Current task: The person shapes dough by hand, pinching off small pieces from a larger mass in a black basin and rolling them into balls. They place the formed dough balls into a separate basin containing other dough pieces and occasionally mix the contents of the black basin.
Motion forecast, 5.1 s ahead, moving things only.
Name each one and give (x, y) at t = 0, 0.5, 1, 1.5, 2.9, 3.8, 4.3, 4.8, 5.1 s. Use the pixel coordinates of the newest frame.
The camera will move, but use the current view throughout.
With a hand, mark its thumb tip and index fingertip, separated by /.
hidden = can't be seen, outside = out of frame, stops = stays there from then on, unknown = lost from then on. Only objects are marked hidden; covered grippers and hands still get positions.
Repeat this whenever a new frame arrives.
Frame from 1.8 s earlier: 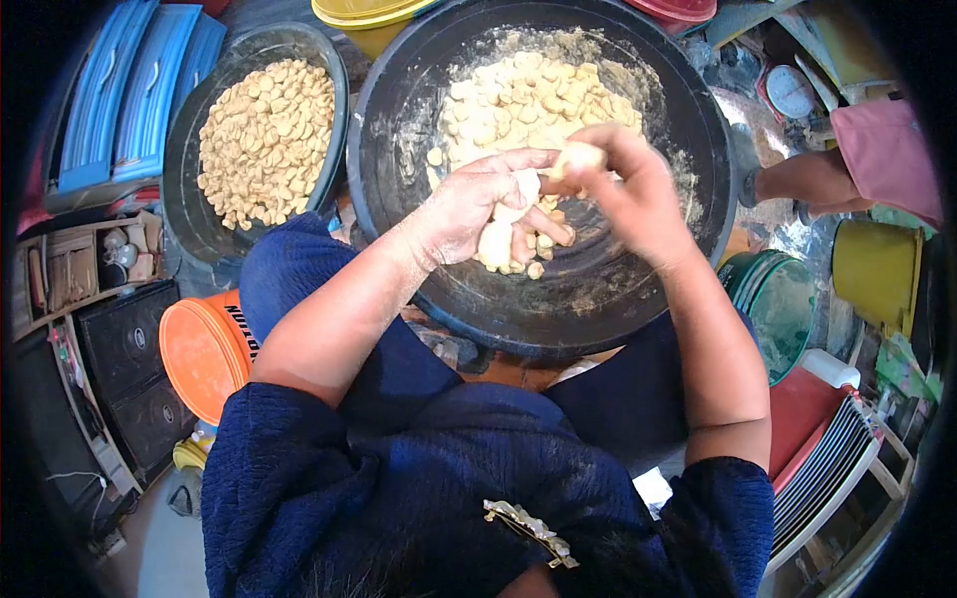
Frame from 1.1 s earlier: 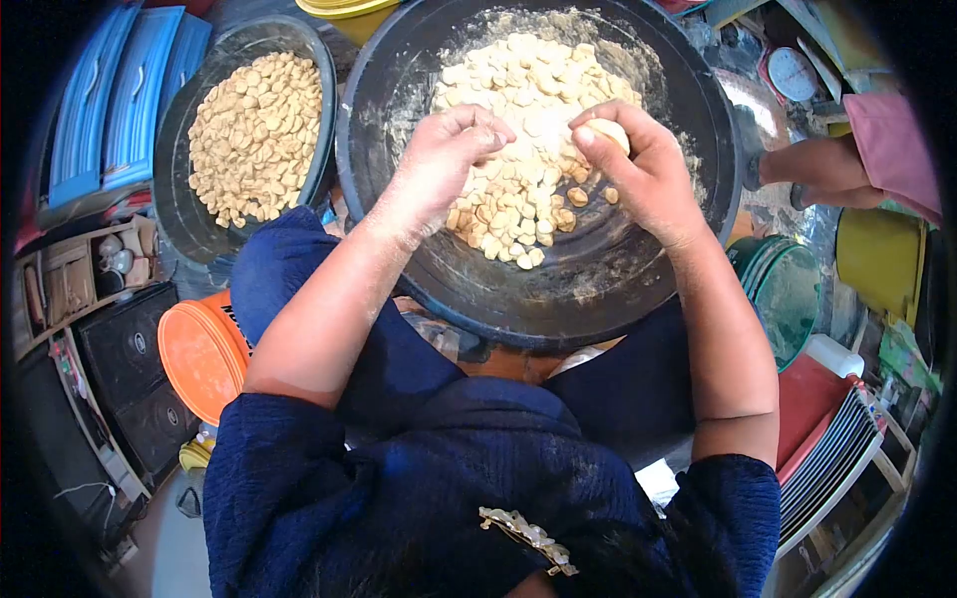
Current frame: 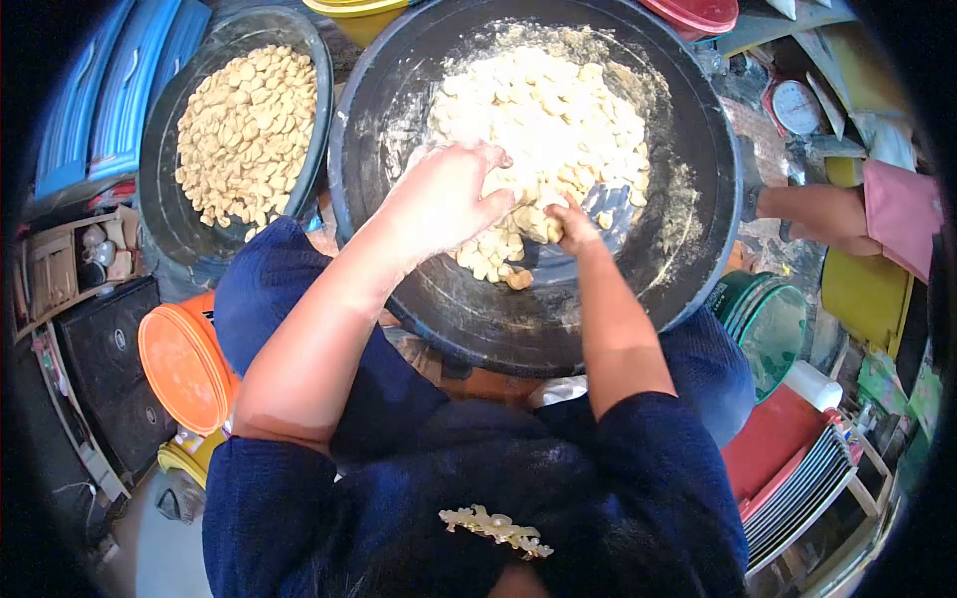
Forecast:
large lumpy dough clump: (538, 218) (554, 246) (551, 244) (528, 267) (538, 292) (537, 264) (528, 269) (532, 292) (538, 278)
left hand: (506, 192)/(498, 161) (531, 195)/(592, 178) (547, 231)/(588, 170) (521, 234)/(563, 191) (558, 257)/(602, 237) (553, 202)/(582, 192) (561, 220)/(582, 197) (534, 175)/(589, 196) (560, 226)/(580, 188)
right hand: (544, 205)/(550, 187) (610, 273)/(629, 177) (611, 256)/(608, 222) (692, 170)/(693, 148) (571, 260)/(553, 225) (624, 193)/(620, 172) (595, 251)/(585, 211) (593, 229)/(595, 175) (574, 259)/(568, 219)

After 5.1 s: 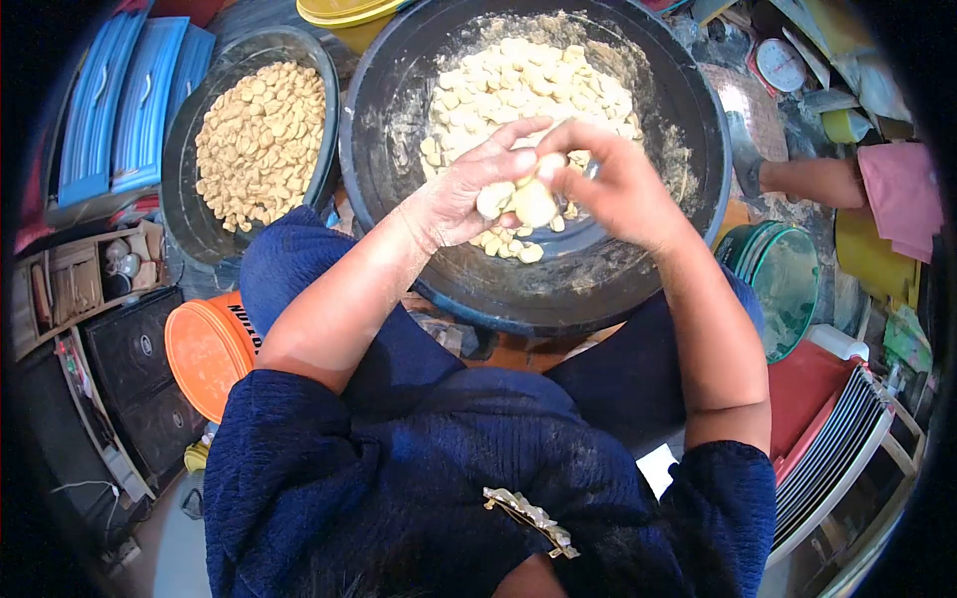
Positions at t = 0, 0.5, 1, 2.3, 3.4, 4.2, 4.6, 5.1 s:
pile of floured dough pieces: (523, 102) (523, 102) (523, 102) (523, 102) (518, 125) (525, 116) stops
small dough clump: hidden hidden hidden hidden hidden (507, 117) (526, 135) (503, 192)
left hand: (526, 142)/(550, 125) (521, 147)/(544, 117) (535, 152)/(549, 148) (464, 200)/(464, 184) (466, 174)/(463, 169) (513, 115)/(511, 122) (550, 148)/(529, 142) (505, 155)/(526, 155)
right hand: (547, 175)/(538, 144) (560, 144)/(557, 110) (536, 174)/(545, 143) (530, 199)/(534, 198) (505, 182)/(522, 161) (522, 115)/(523, 98) (551, 113)/(552, 98) (524, 187)/(512, 142)

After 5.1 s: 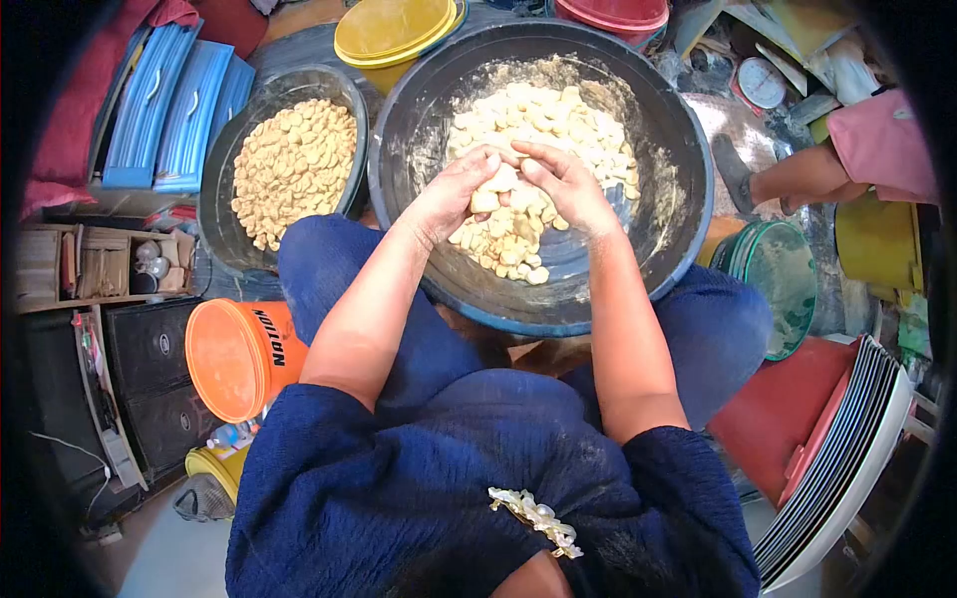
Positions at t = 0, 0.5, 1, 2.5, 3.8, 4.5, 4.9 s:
pile of floured dough pieces: (538, 147) (538, 147) (538, 147) (529, 165) (532, 168) (530, 159) (530, 167)
small dough clump: (499, 182) (476, 191) hidden hidden hidden hidden hidden
left hand: (498, 149)/(517, 154) (485, 190)/(492, 183) (449, 167)/(441, 172) (490, 208)/(475, 204) (470, 186)/(454, 177) (453, 180)/(457, 181) (499, 180)/(502, 186)
right hand: (516, 176)/(507, 147) (519, 168)/(519, 157) (571, 204)/(577, 220) (590, 202)/(606, 226) (499, 237)/(528, 220) (517, 187)/(548, 188) (540, 178)/(536, 194)

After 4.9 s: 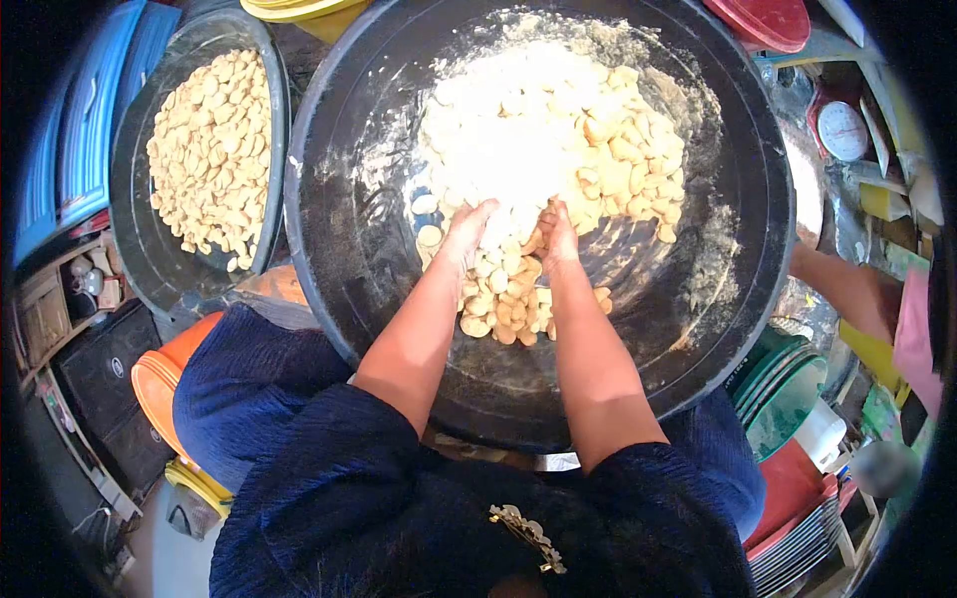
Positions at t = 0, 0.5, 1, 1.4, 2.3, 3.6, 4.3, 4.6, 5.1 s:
small dough clump: hidden hidden hidden hidden hidden (526, 272) (427, 370) (424, 458) (449, 443)
left hand: (495, 197)/(497, 198) (473, 236)/(484, 233) (419, 233)/(415, 241) (456, 262)/(469, 256) (420, 254)/(417, 218) (523, 277)/(528, 253) (473, 325)/(490, 324) (453, 433)/(484, 407) (450, 372)/(491, 362)
right hand: (554, 195)/(542, 207) (556, 248)/(549, 230) (491, 245)/(482, 226) (481, 291)/(484, 236) (525, 243)/(547, 209) (540, 265)/(534, 254) (625, 265)/(609, 251) (534, 365)/(530, 335) (461, 458)/(446, 441)

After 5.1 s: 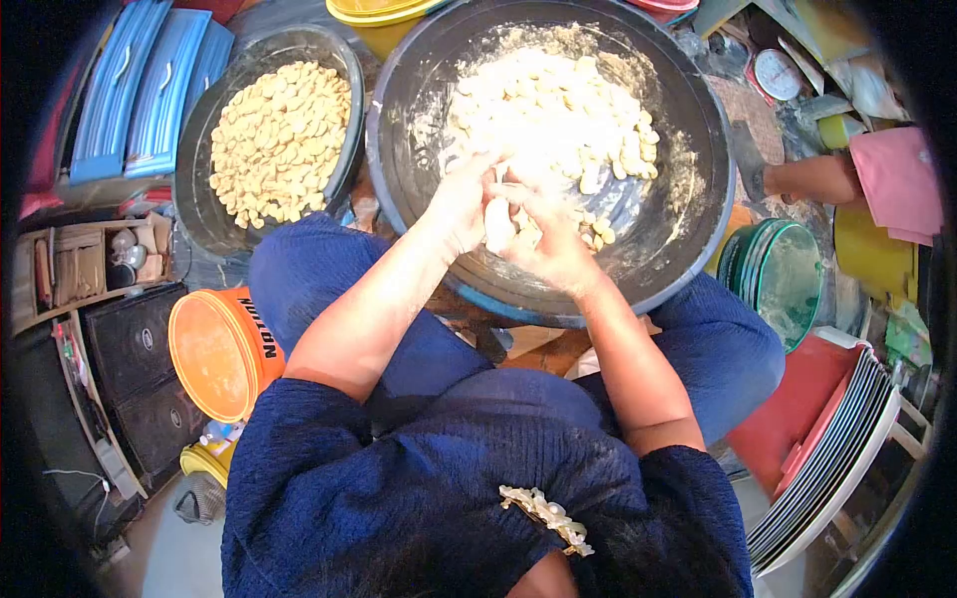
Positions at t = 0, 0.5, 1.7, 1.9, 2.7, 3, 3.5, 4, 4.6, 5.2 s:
pile of floured dough pieces: (550, 127) (550, 127) (542, 130) (541, 119) (540, 129) (530, 117) (526, 136) (520, 108) (533, 127) (531, 137)
left hand: (498, 148)/(521, 155) (518, 187)/(533, 180) (472, 156)/(470, 153) (491, 151)/(487, 133) (414, 93)/(407, 58) (400, 85)/(409, 59) (400, 85)/(408, 59) (432, 97)/(427, 63) (426, 97)/(429, 62) (401, 76)/(408, 45)
right hand: (510, 233)/(499, 188) (527, 198)/(519, 170) (567, 175)/(571, 173) (524, 146)/(520, 136) (499, 126)/(497, 112) (504, 143)/(503, 136) (544, 169)/(549, 166) (471, 119)/(469, 113) (519, 115)/(524, 102) (530, 124)/(530, 113)

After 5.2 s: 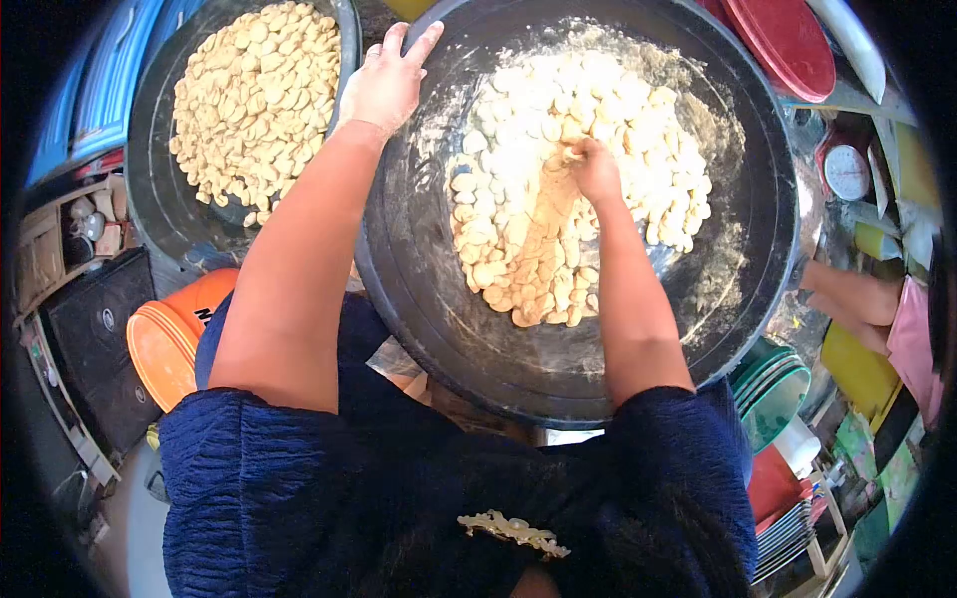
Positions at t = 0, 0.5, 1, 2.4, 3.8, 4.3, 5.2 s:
pile of floured dough pieces: (571, 176) (570, 172) (567, 162) (575, 177) (632, 289) stops
stretchy dough clump: hidden hidden hidden hidden (648, 442) (605, 448) (582, 413)
left hand: (419, 65)/(440, 22) (419, 65)/(440, 22) (434, 42)/outside (406, 129)/(411, 81) (618, 437)/(648, 404) (592, 456)/(645, 404) (603, 413)/(648, 363)
right hand: (574, 158)/(579, 143) (541, 143)/(545, 122) (536, 126)/(547, 107) (462, 205)/(465, 157) (782, 453)/(788, 446) (662, 455)/(653, 455) (667, 440)/(689, 415)

